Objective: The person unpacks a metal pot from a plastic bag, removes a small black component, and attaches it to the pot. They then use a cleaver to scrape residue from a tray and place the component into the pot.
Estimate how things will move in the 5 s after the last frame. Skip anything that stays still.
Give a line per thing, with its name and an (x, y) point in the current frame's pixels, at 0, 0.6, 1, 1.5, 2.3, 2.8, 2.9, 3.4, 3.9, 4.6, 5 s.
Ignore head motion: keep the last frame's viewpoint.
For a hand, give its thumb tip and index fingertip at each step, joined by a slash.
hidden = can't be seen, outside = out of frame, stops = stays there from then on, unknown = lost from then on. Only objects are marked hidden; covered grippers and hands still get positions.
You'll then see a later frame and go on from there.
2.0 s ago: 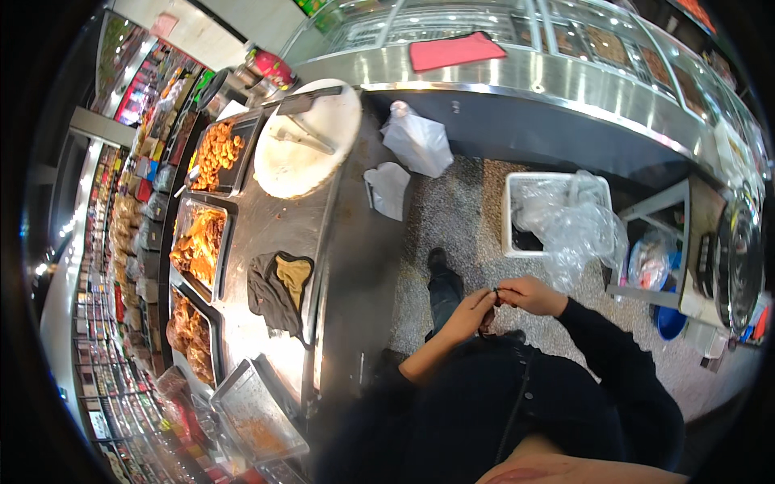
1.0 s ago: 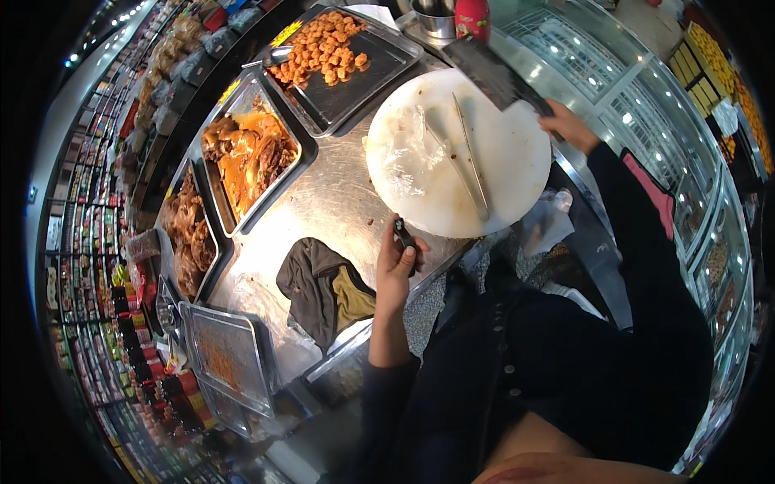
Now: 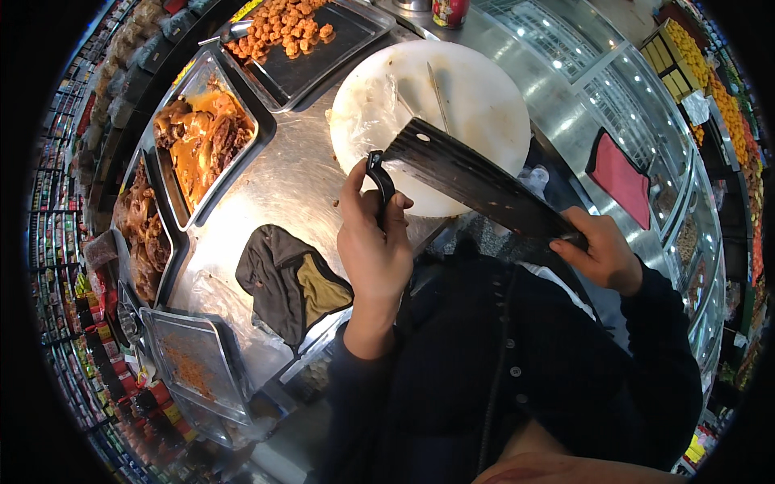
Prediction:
black curved lid handle: (381, 180) (381, 186) (369, 175) (356, 161) (359, 182) (364, 179) (365, 178) stops
steel cleaver: (472, 179) (462, 200) (448, 199) (453, 204) (475, 182) (475, 180) (476, 179) (477, 177) (467, 176) (467, 170) (474, 174)
left hand: (395, 198)/(363, 166) (394, 205)/(360, 172) (380, 203)/(375, 197) (371, 221)/(381, 215) (366, 222)/(368, 231) (373, 223)/(374, 228) (373, 223)/(375, 228) (377, 219)/(378, 224) (373, 218)/(381, 225) (371, 220)/(374, 224) (375, 220)/(380, 223)
right hand: (557, 248)/(558, 231) (545, 257)/(547, 242) (522, 260)/(532, 243) (551, 234)/(549, 214) (552, 233)/(550, 234) (547, 235)/(549, 236) (547, 233)/(549, 235) (547, 234)/(546, 235) (540, 242)/(542, 220) (546, 229)/(541, 222) (547, 228)/(541, 227)

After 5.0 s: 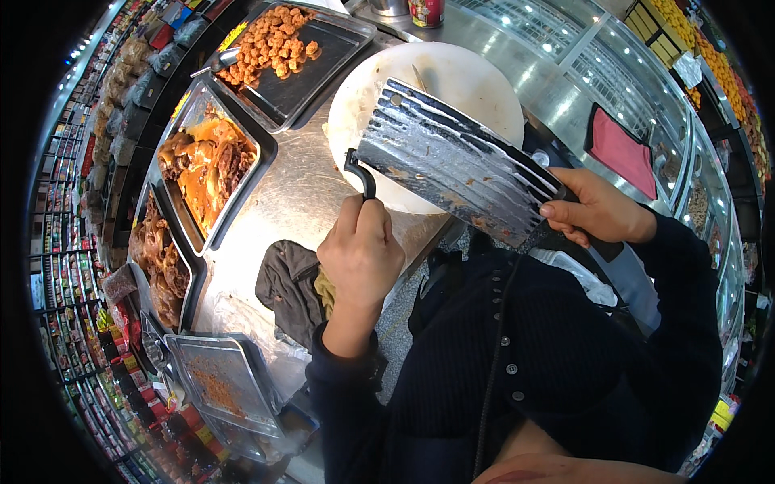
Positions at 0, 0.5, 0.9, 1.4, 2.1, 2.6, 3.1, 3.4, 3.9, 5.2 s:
black curved lid handle: (364, 179) (365, 181) (359, 177) (363, 179) (364, 181) (352, 189) (394, 192) (433, 170) (449, 180) outside
steel cleaver: (455, 163) (453, 171) (445, 156) (455, 163) (453, 170) (458, 140) (470, 79) (505, 79) (505, 79) hidden
left hand: (376, 221)/(381, 223) (371, 221)/(380, 223) (369, 217)/(372, 218) (374, 222)/(377, 224) (374, 222)/(379, 226) (361, 226)/(365, 224) (369, 207)/(386, 180) (413, 183)/(423, 159) (448, 181)/(449, 168) outside
right hand: (542, 208)/(537, 208) (537, 210)/(536, 194) (541, 200)/(537, 184) (543, 204)/(540, 206) (539, 213)/(537, 216) (557, 148)/(549, 126) (481, 116)/(480, 97) (452, 154)/(456, 147) (475, 176)/(477, 169) outside

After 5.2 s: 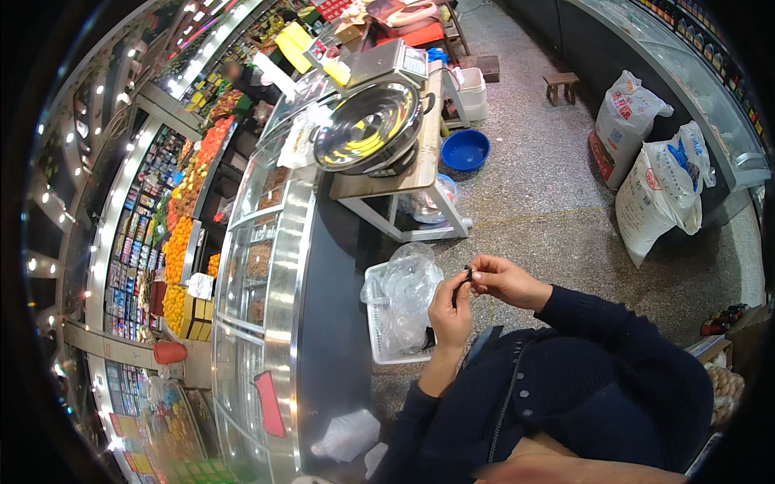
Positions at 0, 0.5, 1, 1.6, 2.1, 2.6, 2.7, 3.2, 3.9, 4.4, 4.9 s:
black curved lid handle: (461, 283) (486, 142) (469, 84) (452, 57) (425, 57) (398, 82) (396, 87) (389, 88) (398, 93) stops
left hand: (464, 285)/(462, 276) (484, 147)/(483, 140) (466, 86)/(466, 80) (455, 52)/(452, 50) (426, 52)/(423, 49) (401, 76)/(396, 74) (398, 82)/(393, 81) (393, 84)/(388, 86) (397, 82)/(394, 85) stops
right hand: (475, 269)/(472, 277) (493, 138)/(490, 141) (473, 80)/(470, 82) (458, 54)/(455, 53) (428, 55)/(423, 58) (401, 85)/(401, 90) (398, 89)/(398, 94) (391, 85)/(388, 89) (399, 97)/(397, 103) (400, 91)/(400, 95) (399, 91)/(398, 96)

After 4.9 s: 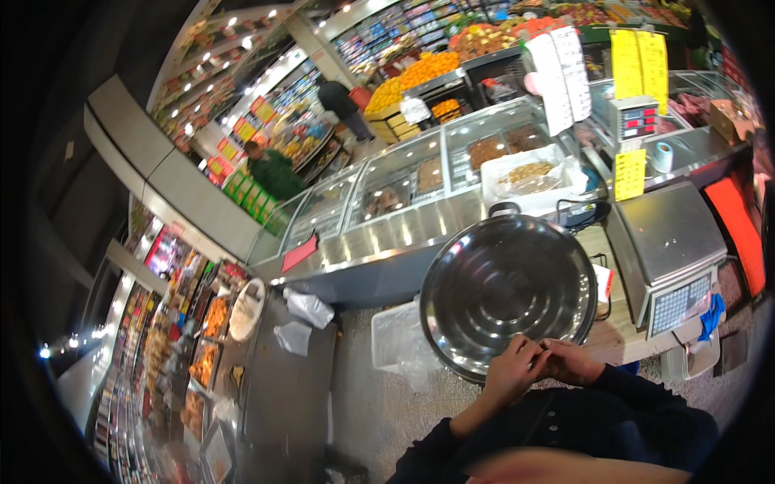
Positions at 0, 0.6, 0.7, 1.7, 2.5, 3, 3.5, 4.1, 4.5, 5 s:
black curved lid handle: (538, 352) (537, 350) (538, 351) (541, 356) (542, 357) (544, 359) (539, 358) (551, 358) stops
left hand: (548, 354)/(539, 352) (546, 354)/(536, 353) (543, 355)/(534, 354) (551, 358)/(544, 354) (548, 360)/(543, 356) (550, 367)/(543, 361) (553, 362)/(546, 355) (558, 364)/(553, 358) (563, 365)/(558, 359) (558, 358)/(555, 353)

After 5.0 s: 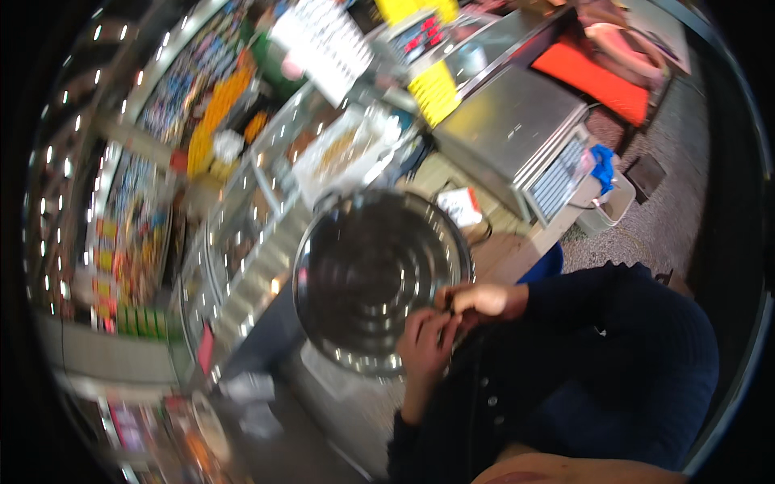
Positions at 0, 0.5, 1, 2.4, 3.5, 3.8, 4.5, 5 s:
black curved lid handle: (446, 319) (413, 328) (414, 325) (385, 310) (300, 353) (274, 351) (300, 350) (343, 277)
stainless steel pot lid: (381, 281) (381, 281) (381, 281) (381, 281) (368, 285) (303, 276) (361, 259) (386, 239)
left hand: (453, 318)/(444, 317) (426, 319)/(414, 321) (425, 318)/(413, 316) (378, 291)/(377, 283) (307, 344)/(298, 347) (280, 348)/(276, 351) (305, 350)/(299, 346) (352, 294)/(352, 271)
right hand: (447, 310)/(440, 313) (429, 317)/(425, 307) (427, 293)/(417, 308) (402, 258)/(395, 267) (442, 221)/(443, 200) (417, 197)/(412, 197) (454, 217)/(454, 219) (464, 206)/(451, 192)

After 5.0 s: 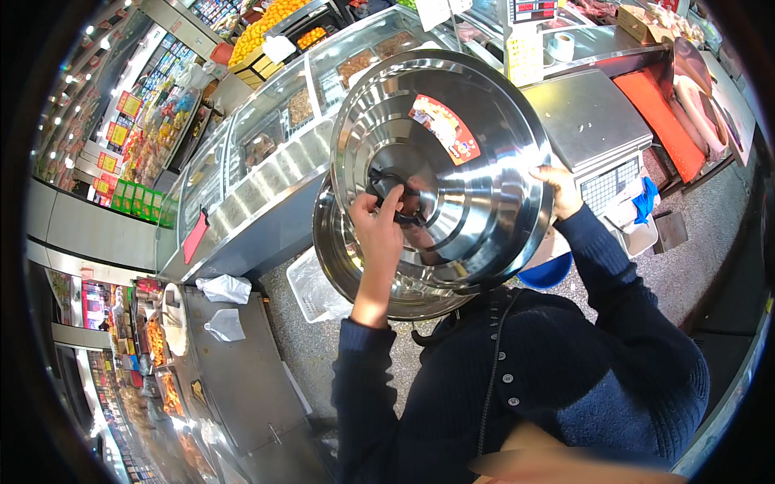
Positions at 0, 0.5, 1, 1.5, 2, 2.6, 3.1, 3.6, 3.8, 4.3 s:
black curved lid handle: (383, 194) (388, 194) (435, 184) (414, 173) (427, 175) (429, 179) (429, 179) (429, 177) (427, 178) (431, 172)
stainless steel pot lid: (440, 172) (445, 195) (469, 202) (451, 200) (444, 201) (444, 187) (441, 182) (445, 183) (446, 185) (454, 193)
left hand: (385, 215)/(396, 191) (401, 194)/(384, 176) (446, 179)/(450, 184) (414, 166)/(421, 173) (429, 176)/(422, 177) (432, 179)/(424, 179) (433, 178)/(424, 177) (433, 177)/(424, 178) (431, 179)/(423, 178) (429, 178)/(428, 168)
right hand: (531, 169)/(521, 152) (526, 230)/(510, 230) (510, 281)/(510, 289) (485, 287)/(481, 291) (545, 195)/(532, 195) (434, 166)/(433, 168) (435, 168)/(434, 171) (431, 171)/(431, 168) (441, 152)/(439, 149) (526, 198)/(520, 195)

